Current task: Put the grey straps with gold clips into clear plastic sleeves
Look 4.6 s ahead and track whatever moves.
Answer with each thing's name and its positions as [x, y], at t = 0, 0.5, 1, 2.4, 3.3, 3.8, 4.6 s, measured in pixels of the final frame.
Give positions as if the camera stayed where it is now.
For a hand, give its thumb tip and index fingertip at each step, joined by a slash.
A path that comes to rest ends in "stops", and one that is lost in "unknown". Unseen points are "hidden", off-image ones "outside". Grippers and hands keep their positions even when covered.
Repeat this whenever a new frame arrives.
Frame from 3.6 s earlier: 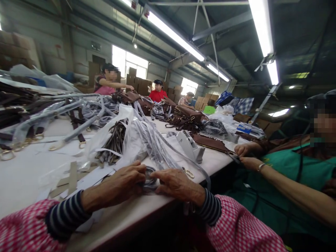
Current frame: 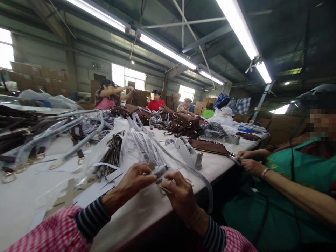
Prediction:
coiled grey strap in clear sleeve: [159, 174] [154, 183] [151, 181] [184, 193] [165, 189] [163, 177] [160, 162]
beige and white paper strip: [162, 181] [156, 181] hidden [185, 189] [173, 181] [168, 173] [162, 161]
left hand: [158, 177]/[153, 184] [158, 187]/[154, 194] [158, 183]/[152, 180] [188, 200]/[187, 205] [173, 179]/[170, 185] unknown
right hand: [165, 187]/[161, 189] [161, 185]/[158, 189] [158, 186]/[156, 185] [188, 196]/[187, 194] [177, 187]/[175, 183] [194, 156]/[191, 147] [199, 147]/[200, 151]

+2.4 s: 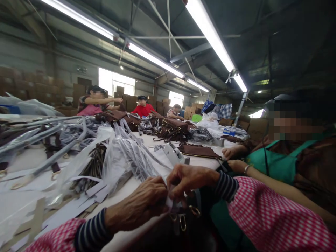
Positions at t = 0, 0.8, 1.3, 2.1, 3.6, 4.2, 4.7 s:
coiled grey strap in clear sleeve: [169, 201] [152, 198] [150, 186] [147, 170] [148, 171] [148, 175] [153, 184]
beige and white paper strip: [170, 196] [160, 190] [155, 181] [149, 169] [151, 165] [151, 166] [155, 175]
left hand: [173, 208]/[173, 213] [159, 187]/[157, 194] unknown
right hand: [173, 203]/[173, 201] [164, 195]/[162, 191] [181, 161]/[178, 153] [187, 152]/[188, 156] [152, 164]/[157, 171] [154, 166]/[156, 175] [159, 179]/[155, 174]

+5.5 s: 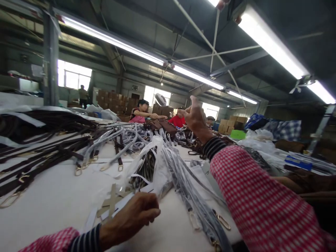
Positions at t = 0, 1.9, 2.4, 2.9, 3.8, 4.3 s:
grey strap with gold clips in clear sleeve: hidden [252, 203] hidden hidden outside outside
right hand: [175, 114]/[176, 110] [234, 177]/[228, 169] unknown

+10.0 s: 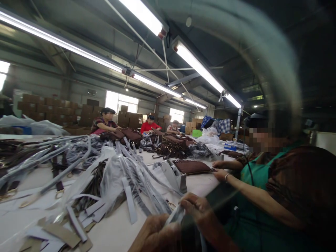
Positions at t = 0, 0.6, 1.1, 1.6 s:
grey strap with gold clips in clear sleeve: [176, 216] [164, 187] [170, 206] [170, 179]
left hand: [181, 216]/[178, 242] [170, 200]/[168, 204] [172, 197]/[170, 225] [174, 167]/[177, 171]

